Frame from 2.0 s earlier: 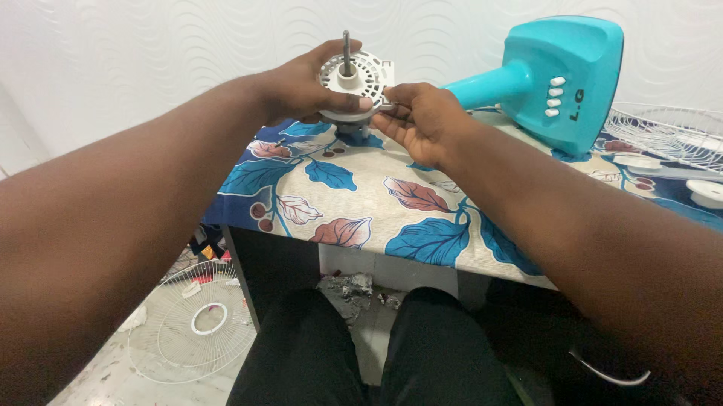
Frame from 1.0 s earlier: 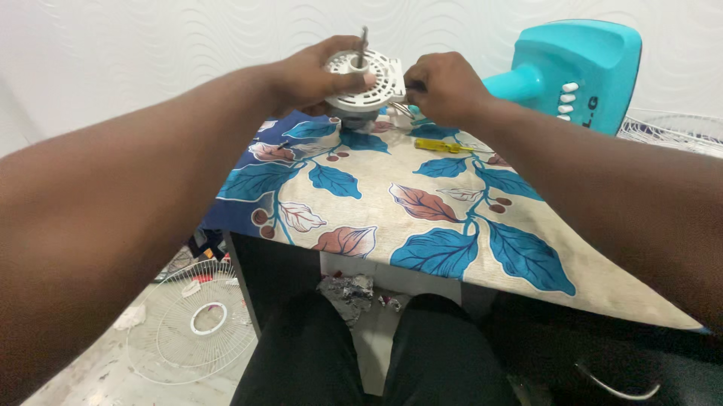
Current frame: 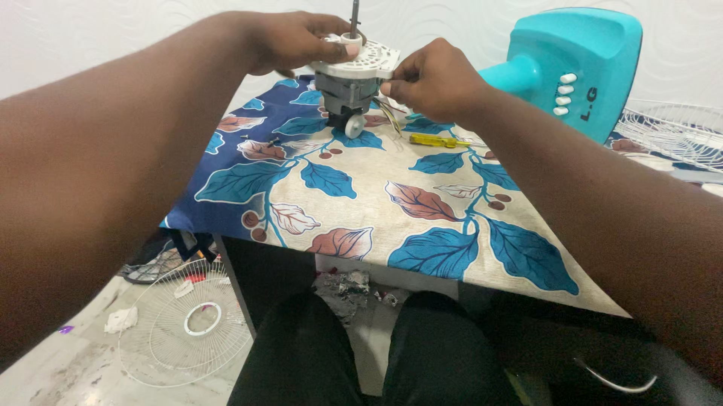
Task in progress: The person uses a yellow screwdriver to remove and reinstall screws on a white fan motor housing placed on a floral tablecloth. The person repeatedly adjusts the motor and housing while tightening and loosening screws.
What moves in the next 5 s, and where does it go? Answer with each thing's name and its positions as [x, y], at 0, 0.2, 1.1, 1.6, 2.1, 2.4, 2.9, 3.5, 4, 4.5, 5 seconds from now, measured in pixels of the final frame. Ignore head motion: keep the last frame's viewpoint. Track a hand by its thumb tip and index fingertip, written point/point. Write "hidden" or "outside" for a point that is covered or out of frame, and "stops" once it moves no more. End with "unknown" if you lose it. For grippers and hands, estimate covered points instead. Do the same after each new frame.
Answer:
left hand: [356, 57]/[355, 31] [352, 51]/[352, 33] [343, 47]/[343, 28] [341, 53]/[351, 44] [334, 56]/[341, 39] [332, 58]/[338, 40] [342, 59]/[346, 41] [349, 49]/[351, 52] [348, 47]/[352, 48] stops
right hand: [387, 90]/[395, 87] [386, 88]/[391, 83] [392, 79]/[393, 73] [391, 80]/[392, 76] [389, 83]/[389, 77] [388, 84]/[389, 78] [388, 78]/[391, 85] [413, 44]/[407, 42] [376, 44]/[373, 38] [368, 54]/[367, 47] [369, 53]/[372, 50]

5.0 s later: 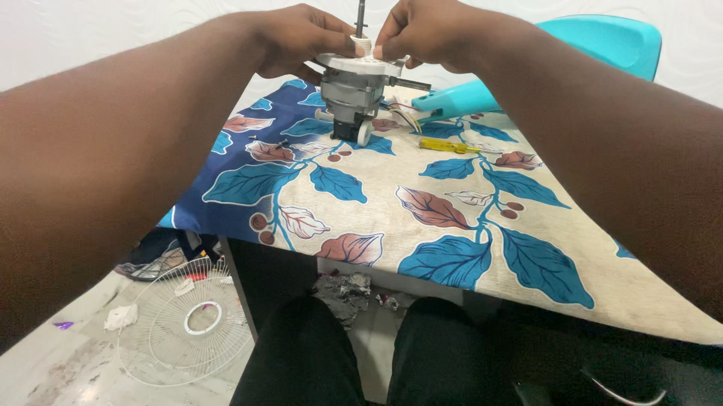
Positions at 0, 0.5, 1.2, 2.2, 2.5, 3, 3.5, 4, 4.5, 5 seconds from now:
left hand: [359, 53]/[363, 48] [360, 53]/[365, 52] [361, 54]/[363, 55] [358, 43]/[359, 47] [359, 48]/[363, 47] [354, 49]/[356, 41] [354, 54]/[363, 41] [348, 53]/[361, 49] [342, 55]/[360, 50] [339, 58]/[357, 52]

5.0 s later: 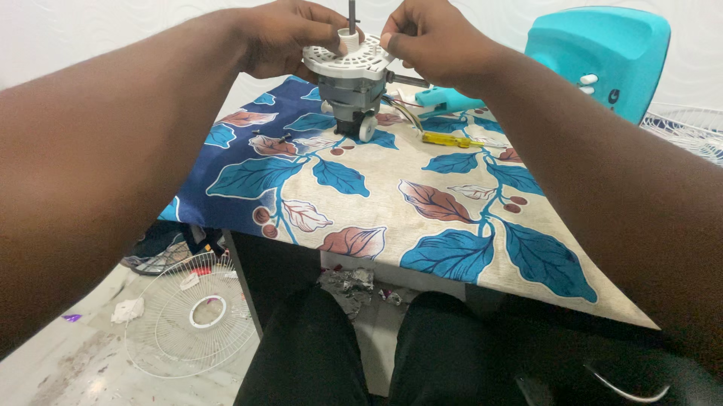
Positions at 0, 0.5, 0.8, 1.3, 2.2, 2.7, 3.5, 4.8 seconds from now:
left hand: [340, 52]/[358, 46] [341, 51]/[362, 44] [338, 50]/[363, 35] [337, 51]/[361, 39] [336, 54]/[362, 43] [345, 52]/[362, 46] [356, 44]/[360, 52] [358, 47]/[368, 46]

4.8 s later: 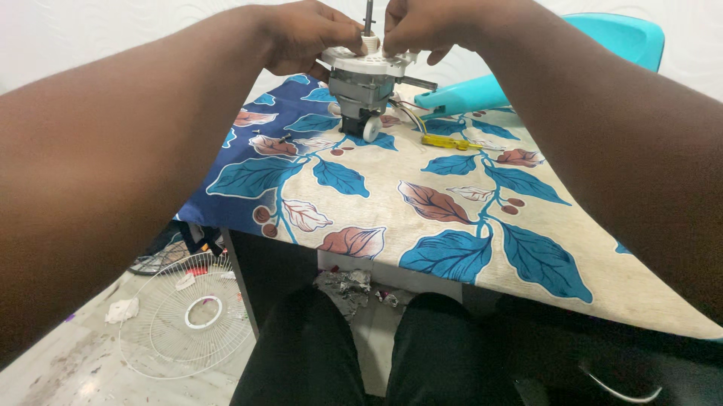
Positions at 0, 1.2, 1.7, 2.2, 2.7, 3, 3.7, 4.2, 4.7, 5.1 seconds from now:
yellow screwdriver: [453, 143] [453, 143] [453, 143] [453, 143] [453, 143] [453, 143] [489, 40] [409, 17] [401, 20] [394, 20]
right hand: [389, 56]/[401, 50] [390, 52]/[401, 45] [390, 54]/[392, 49] [384, 53]/[396, 44] [386, 55]/[393, 50] [436, 33]/[448, 40] [492, 17]/[498, 18] outside/[406, 4] [401, 1]/[401, 14] [392, 4]/[396, 13]

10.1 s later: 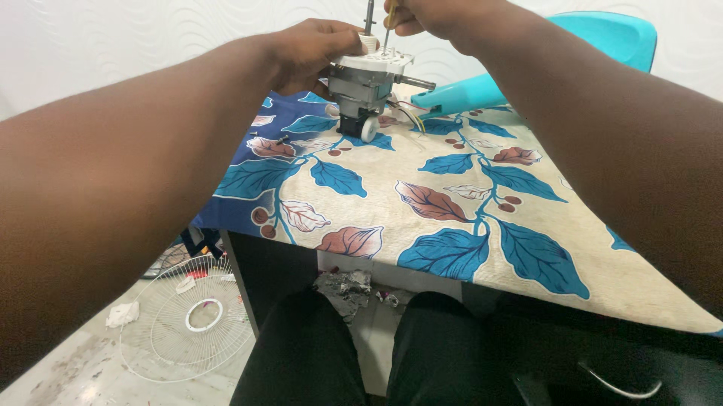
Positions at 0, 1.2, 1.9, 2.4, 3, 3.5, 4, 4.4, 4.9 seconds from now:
yellow screwdriver: [392, 14] [389, 12] [390, 22] [389, 16] [384, 19] [435, 53] [433, 65] [435, 86] hidden
left hand: [363, 52]/[371, 39] [363, 51]/[370, 38] [362, 48]/[372, 41] [363, 48]/[370, 45] [361, 53]/[370, 44] [366, 49]/[365, 38] [368, 78]/[357, 49] [361, 98]/[329, 51] [366, 101]/[335, 66]
right hand: outside/[390, 10] outside/[390, 11] [377, 2]/[386, 19] [388, 17]/[381, 14] [382, 3]/[385, 26] [416, 56]/[424, 62] [409, 81]/[422, 73] [404, 89]/[394, 95] [411, 87]/[400, 92]

